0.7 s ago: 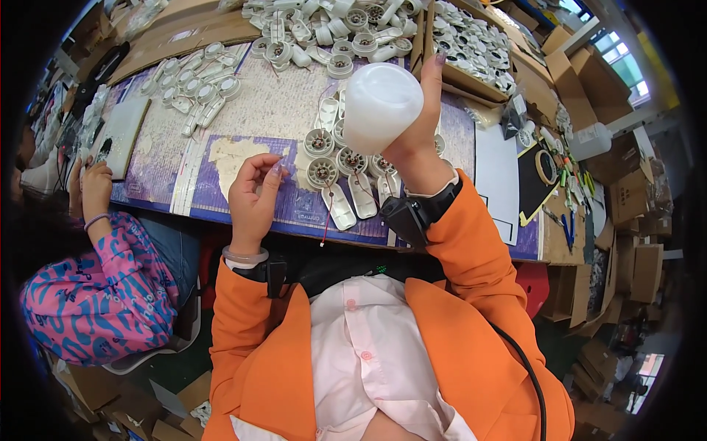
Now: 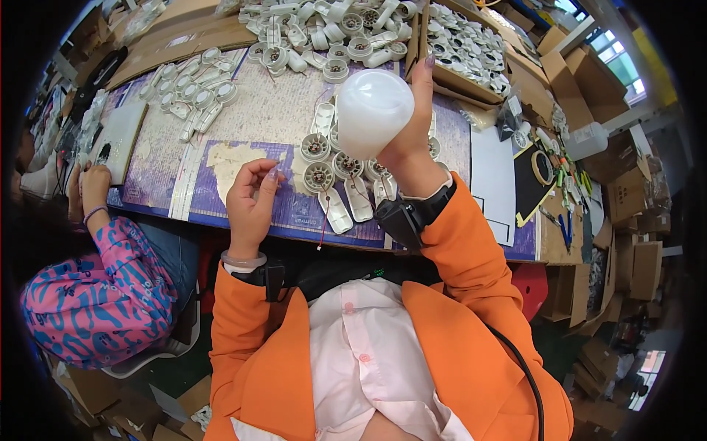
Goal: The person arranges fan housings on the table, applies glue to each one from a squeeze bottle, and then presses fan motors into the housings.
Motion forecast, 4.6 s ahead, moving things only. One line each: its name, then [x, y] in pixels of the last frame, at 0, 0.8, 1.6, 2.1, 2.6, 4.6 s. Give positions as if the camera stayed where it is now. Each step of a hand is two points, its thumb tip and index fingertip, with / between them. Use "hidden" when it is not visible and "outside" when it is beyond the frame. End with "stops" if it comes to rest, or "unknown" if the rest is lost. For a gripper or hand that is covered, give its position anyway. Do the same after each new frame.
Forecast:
white plastic glue squeeze bottle: [372, 111] [383, 105] [425, 120] [422, 119] [423, 119] [462, 128]
right hand: [431, 59]/[350, 79] [443, 59]/[366, 66] [480, 81]/[408, 84] [477, 79]/[405, 85] [480, 79]/[408, 84] [518, 101]/[456, 91]

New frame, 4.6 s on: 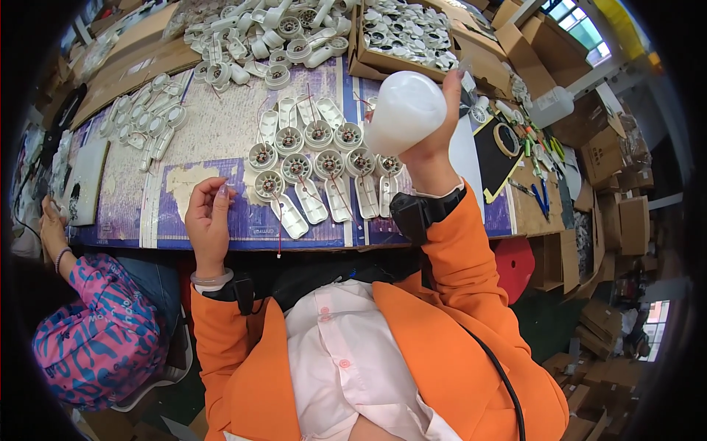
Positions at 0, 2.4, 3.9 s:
white plastic glue squeeze bottle: [405, 111] [452, 120] [339, 239]
right hand: [462, 74]/[393, 75] [508, 99]/[449, 84] [355, 263]/[350, 205]

